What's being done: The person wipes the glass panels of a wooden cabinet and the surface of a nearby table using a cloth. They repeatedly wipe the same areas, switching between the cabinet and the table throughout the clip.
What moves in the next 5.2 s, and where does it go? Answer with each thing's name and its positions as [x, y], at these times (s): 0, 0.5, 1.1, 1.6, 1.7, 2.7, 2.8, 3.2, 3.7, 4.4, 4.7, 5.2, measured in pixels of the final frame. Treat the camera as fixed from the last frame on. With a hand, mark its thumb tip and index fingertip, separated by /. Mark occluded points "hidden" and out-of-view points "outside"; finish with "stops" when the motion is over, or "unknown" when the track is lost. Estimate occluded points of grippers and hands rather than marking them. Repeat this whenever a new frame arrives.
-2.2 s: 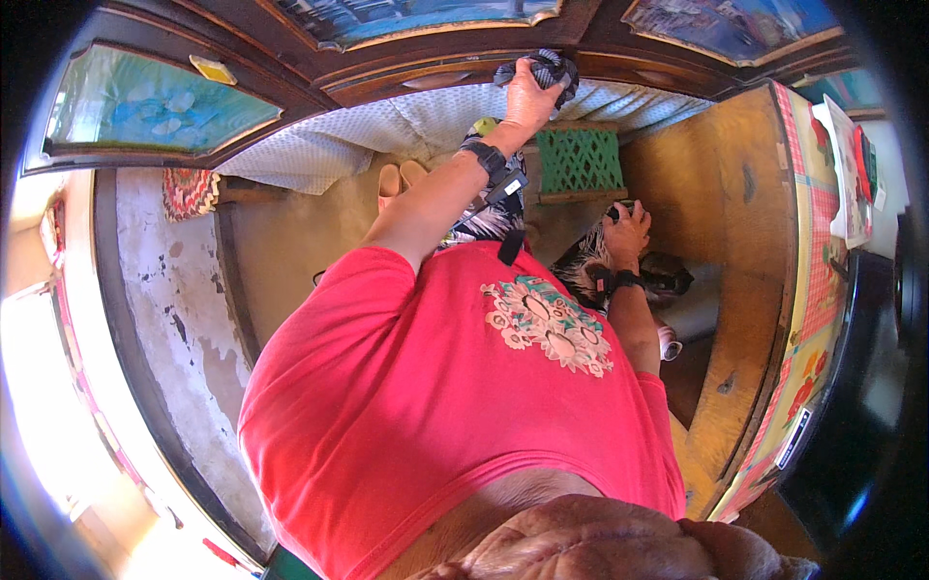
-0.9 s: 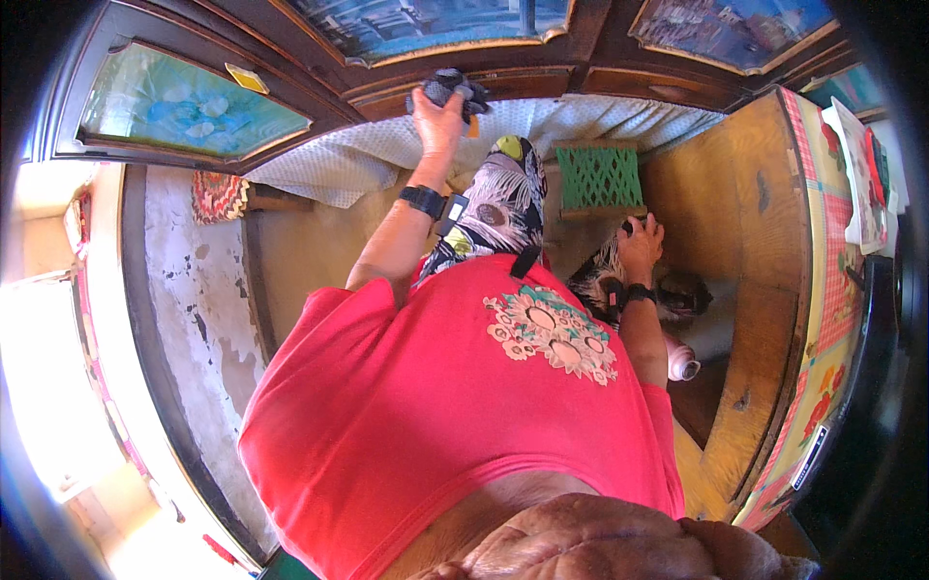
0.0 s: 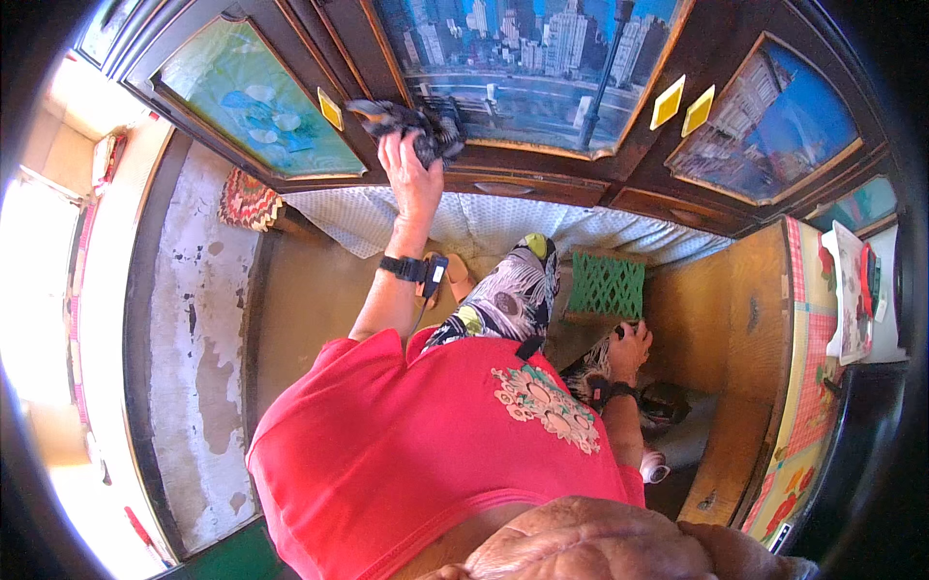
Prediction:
orange and dark striped cleaning cloth: [411, 128] [409, 123] outside outside outside [669, 44] [663, 51] [616, 111] [583, 162] [591, 32] [620, 35] [590, 109]
left hand: [434, 160]/[416, 133] [414, 142]/[394, 118] outside outside outside [657, 109]/[701, 88] [651, 114]/[696, 94] [607, 157]/[634, 136] [574, 193]/[596, 180] [586, 77]/[629, 39] [633, 71]/[675, 28] [585, 139]/[622, 115]

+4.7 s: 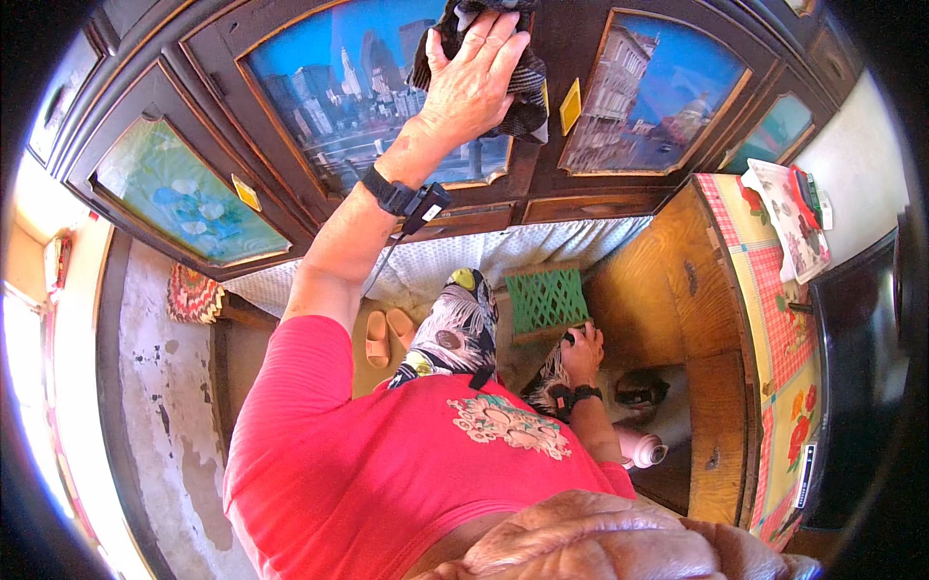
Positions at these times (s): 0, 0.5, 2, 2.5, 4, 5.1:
orange and dark striped cleaning cloth: [486, 61] [478, 138] [463, 56] [485, 73] [376, 201] [470, 201]
left hand: [507, 91]/[534, 38] [481, 167]/[509, 135] [497, 80]/[470, 6] [491, 128]/[517, 72] [406, 225]/[370, 181] [465, 227]/[481, 195]

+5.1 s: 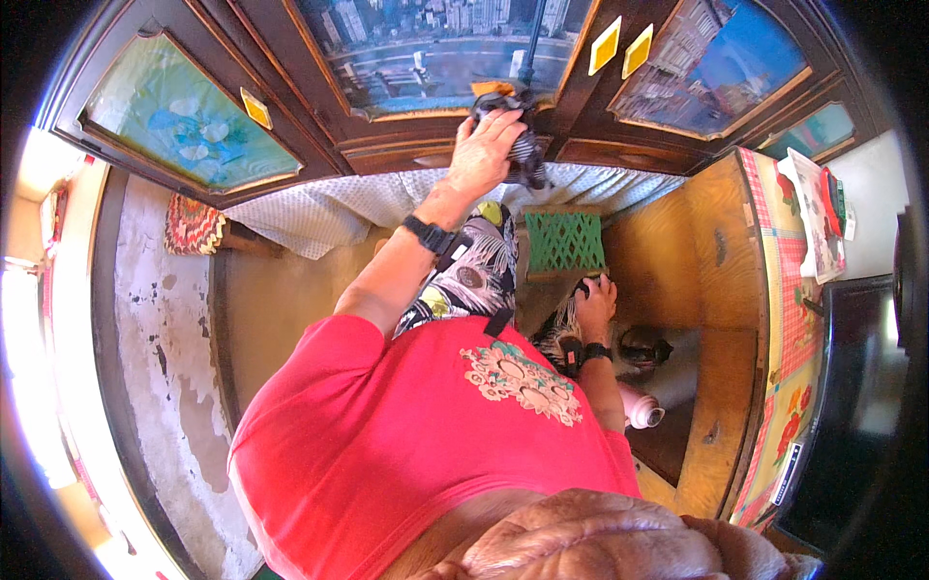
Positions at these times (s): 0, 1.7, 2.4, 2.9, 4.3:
orange and dark striped cleaning cloth: [507, 130] [172, 31] [72, 110] [178, 155] [259, 130]
left hand: [498, 157]/[521, 126] [174, 48]/[150, 10] unknown

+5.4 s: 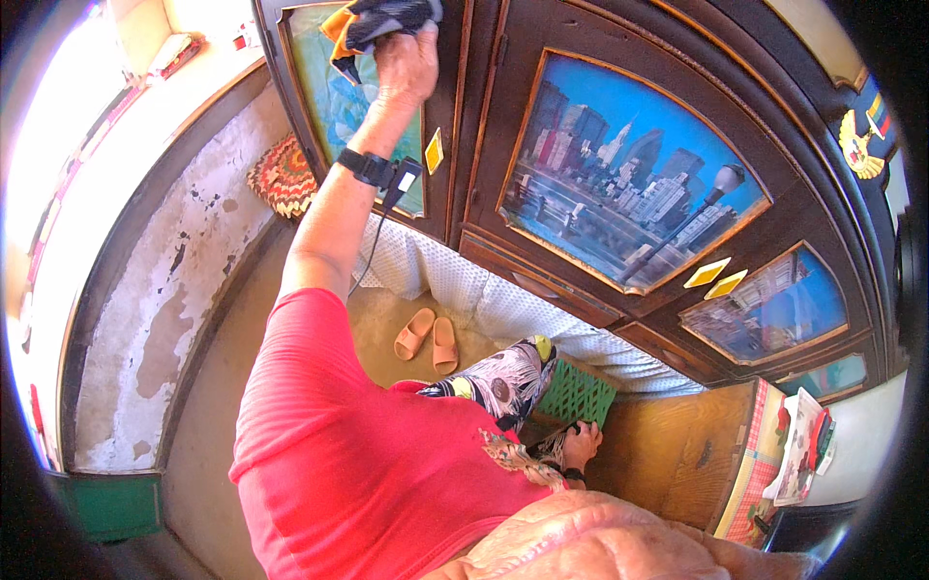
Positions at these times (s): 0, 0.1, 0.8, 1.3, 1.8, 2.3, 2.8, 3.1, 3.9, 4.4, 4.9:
orange and dark striped cleaning cloth: [377, 25] [345, 29] [307, 46] [379, 81] [300, 66] [311, 110] [353, 178] [389, 189] outside outside outside
left hand: [424, 26]/[408, 9] [384, 18]/[373, 12] [345, 28]/[339, 33] [409, 78]/[401, 65] [323, 43]/[318, 44] [321, 94]/[323, 94] [356, 163]/[366, 168] [378, 171]/[390, 176] outside outside outside

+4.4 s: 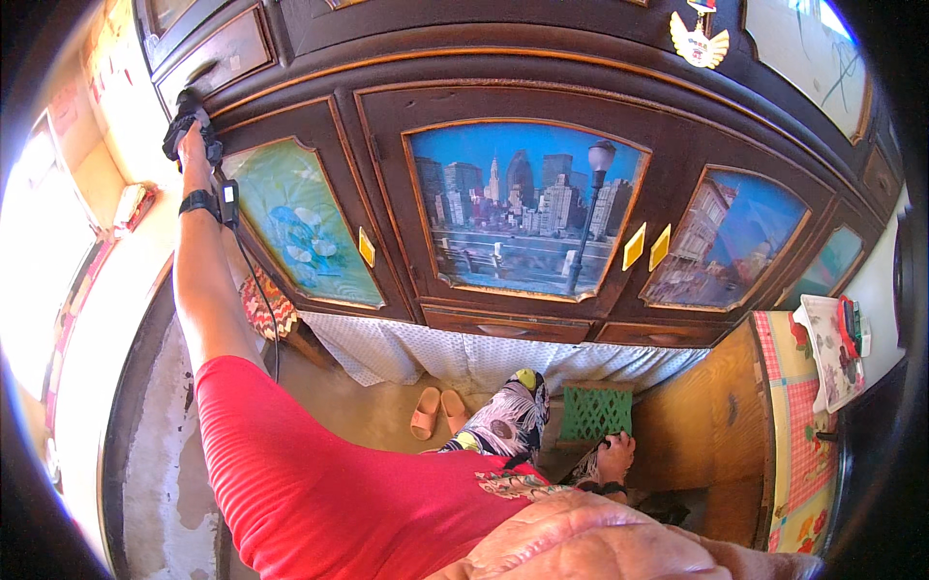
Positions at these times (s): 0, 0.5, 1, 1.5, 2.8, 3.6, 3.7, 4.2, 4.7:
orange and dark striped cleaning cloth: [190, 130] [267, 83] [500, 72] [684, 113] [837, 193] [748, 115] [726, 110] [583, 89] [460, 51]
left hand: [197, 119]/[203, 123] [298, 82]/[286, 76] [516, 96]/[519, 64] [693, 136]/[714, 127] [825, 184]/[833, 174] [731, 132]/[739, 111] [707, 132]/[708, 110] [571, 123]/[565, 103] [466, 74]/[473, 31]
right hand: [604, 446]/[609, 442] [601, 447]/[607, 441] [599, 451]/[607, 443] [609, 459]/[618, 453] [618, 469]/[629, 460] [622, 472]/[633, 464] stops

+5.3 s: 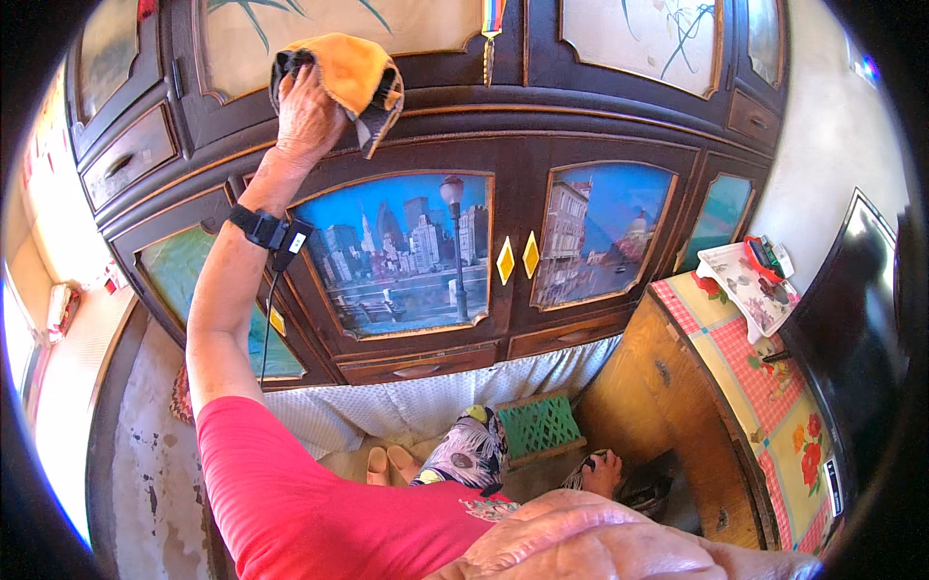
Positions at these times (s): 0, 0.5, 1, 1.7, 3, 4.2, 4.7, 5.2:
orange and dark striped cleaning cloth: [343, 81] [457, 74] [377, 88] [264, 191] [613, 448] [789, 480] [799, 525] hidden
left hand: [341, 93]/[344, 67] [435, 83]/[449, 57] [361, 101]/[369, 70] [284, 190]/[256, 161] [601, 455]/[616, 446] [479, 443]/[481, 428] [485, 442]/[490, 431] [518, 462]/[537, 443]
right hand: [585, 471]/[593, 459] [586, 470]/[594, 460] [585, 470]/[592, 460] [582, 470]/[589, 459] [601, 467]/[622, 439] [786, 482]/[802, 470] [789, 529]/[810, 512] unknown

